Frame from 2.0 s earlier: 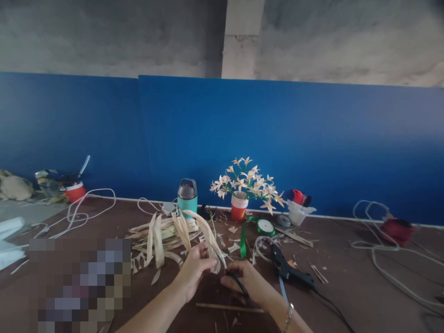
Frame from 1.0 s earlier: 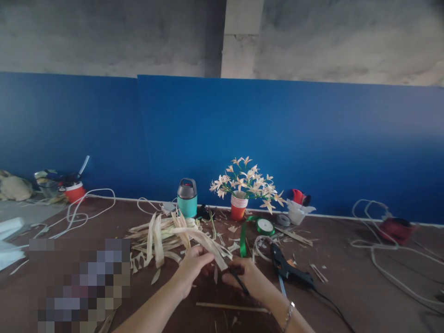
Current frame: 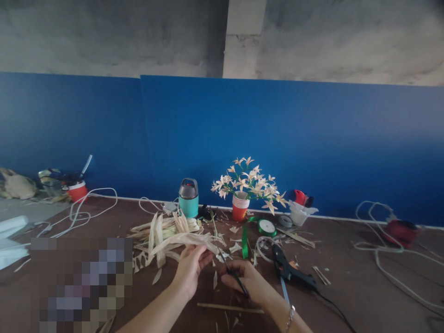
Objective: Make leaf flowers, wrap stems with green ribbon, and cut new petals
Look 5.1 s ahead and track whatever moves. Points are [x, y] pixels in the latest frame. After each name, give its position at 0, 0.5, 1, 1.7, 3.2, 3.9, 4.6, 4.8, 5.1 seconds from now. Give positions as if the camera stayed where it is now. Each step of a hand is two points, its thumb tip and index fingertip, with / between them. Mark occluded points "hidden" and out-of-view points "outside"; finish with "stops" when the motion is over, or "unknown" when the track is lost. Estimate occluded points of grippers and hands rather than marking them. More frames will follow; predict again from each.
long pale dried leaf strip: [187, 239] [187, 239] [187, 239] [185, 240] [181, 242] [180, 243] [181, 237] [182, 235] [184, 230]

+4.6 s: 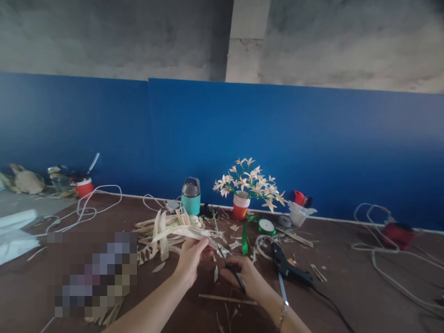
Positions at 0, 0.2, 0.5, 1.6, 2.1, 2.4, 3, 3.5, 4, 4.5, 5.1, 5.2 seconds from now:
black-handled scissors: [228, 265] [229, 266] [229, 266] [229, 270] [229, 273] [229, 273] [230, 274] [230, 275] [230, 278] [230, 274] stops
long pale dried leaf strip: [185, 231] [186, 230] [187, 225] [189, 221] [190, 219] [190, 219] [192, 219] [191, 218] [191, 219] [190, 220] stops
right hand: [217, 273]/[223, 278] [217, 274]/[222, 279] [217, 274]/[222, 278] [218, 279]/[221, 282] [220, 284]/[223, 286] [222, 286]/[223, 288] [223, 286]/[225, 290] [224, 286]/[224, 286] [224, 289]/[221, 290] [224, 285]/[222, 287] [224, 280]/[221, 282] [224, 279]/[221, 281]

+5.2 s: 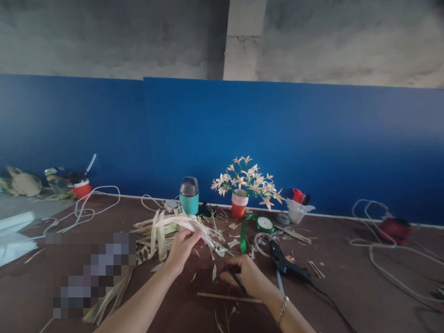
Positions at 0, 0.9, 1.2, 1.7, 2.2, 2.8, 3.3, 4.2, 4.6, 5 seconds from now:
long pale dried leaf strip: [186, 221] [186, 223] [186, 225] [186, 228] [188, 231] [189, 231] [190, 229] [190, 219] [192, 219] [193, 220]
left hand: [204, 231]/[204, 239] [204, 231]/[205, 237] [205, 232]/[205, 237] [207, 234]/[207, 238] [210, 237]/[212, 244] [213, 238]/[213, 244] [212, 239]/[211, 242] [202, 236]/[202, 241] [206, 241]/[207, 243] [207, 240]/[206, 244]
right hand: [221, 278]/[219, 280] [221, 277]/[221, 279] [220, 278]/[222, 279] [220, 275]/[220, 276] [219, 274]/[218, 272] [217, 271]/[218, 271] [217, 271]/[220, 272] [222, 280]/[223, 283] stops

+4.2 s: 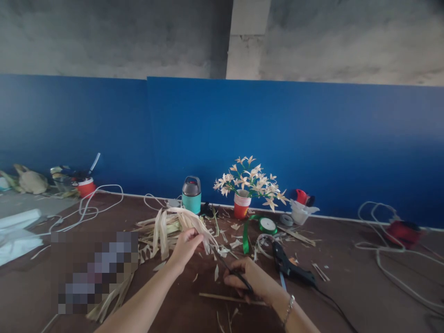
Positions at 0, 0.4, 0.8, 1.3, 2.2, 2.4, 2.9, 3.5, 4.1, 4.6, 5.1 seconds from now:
black-handled scissors: [230, 271] [231, 271] [235, 272] [239, 271] [242, 251] [240, 253] [237, 256] [227, 262] [227, 263] [228, 259] [235, 254]
long pale dried leaf strip: [192, 218] [195, 219] [196, 220] [191, 222] [217, 228] [215, 229] [180, 235] [186, 254] [183, 245] [187, 243] [197, 234]
left hand: [204, 236]/[205, 241] [209, 241]/[210, 243] [209, 240]/[209, 244] [207, 236]/[206, 239] [226, 251]/[224, 248] [224, 248]/[224, 251] [202, 231]/[201, 233] [211, 239]/[215, 247] [210, 237]/[210, 241] [215, 240]/[213, 247] [220, 246]/[215, 248]
right hand: [224, 281]/[225, 284] [224, 282]/[225, 284] [225, 283]/[226, 284] [228, 280]/[230, 280] [229, 254]/[231, 248] [226, 260]/[229, 251] [226, 257]/[226, 255] [217, 268]/[218, 268] [211, 267]/[220, 271] [217, 262]/[219, 264] [221, 257]/[224, 252]

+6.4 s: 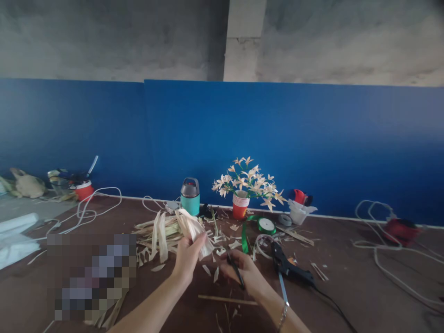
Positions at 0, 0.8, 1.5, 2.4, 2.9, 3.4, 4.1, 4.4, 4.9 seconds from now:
black-handled scissors: [231, 258] [223, 271] [223, 269] [224, 269] [224, 270] [225, 271] [224, 274] stops
left hand: [208, 233]/[206, 244] [203, 232]/[202, 242] [204, 230]/[199, 244] [206, 229]/[198, 247] [206, 230]/[205, 245] [208, 232]/[205, 245] [206, 230]/[194, 247] stops
right hand: [218, 267]/[221, 262] [212, 277]/[215, 280] [213, 277]/[217, 280] [214, 279]/[218, 281] [213, 278]/[217, 280] [214, 283]/[219, 284] [218, 288]/[220, 290] stops

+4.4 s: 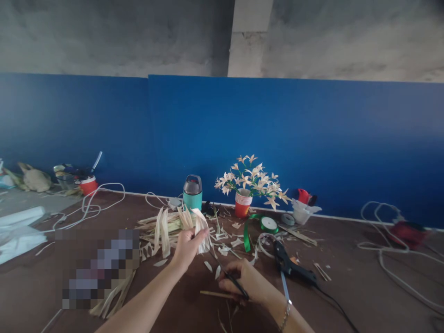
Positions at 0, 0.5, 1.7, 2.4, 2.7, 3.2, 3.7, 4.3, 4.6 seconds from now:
long pale dried leaf strip: [201, 221] [199, 220] [193, 222] [190, 225] [190, 226] [190, 226] [192, 224] [193, 222] [195, 217]
left hand: [209, 229]/[198, 246] [208, 228]/[197, 245] [206, 228]/[207, 233] [206, 230]/[208, 234] [206, 231]/[208, 236] [207, 231]/[209, 237] [204, 231]/[203, 238] [202, 228]/[203, 233] [202, 226]/[201, 231]
right hand: [219, 285]/[220, 286] [220, 283]/[221, 286] [217, 282]/[219, 283] [211, 278]/[217, 279] [210, 277]/[217, 279] [210, 278]/[217, 279] [212, 275]/[218, 280] [214, 281]/[217, 283] [220, 278]/[222, 279]

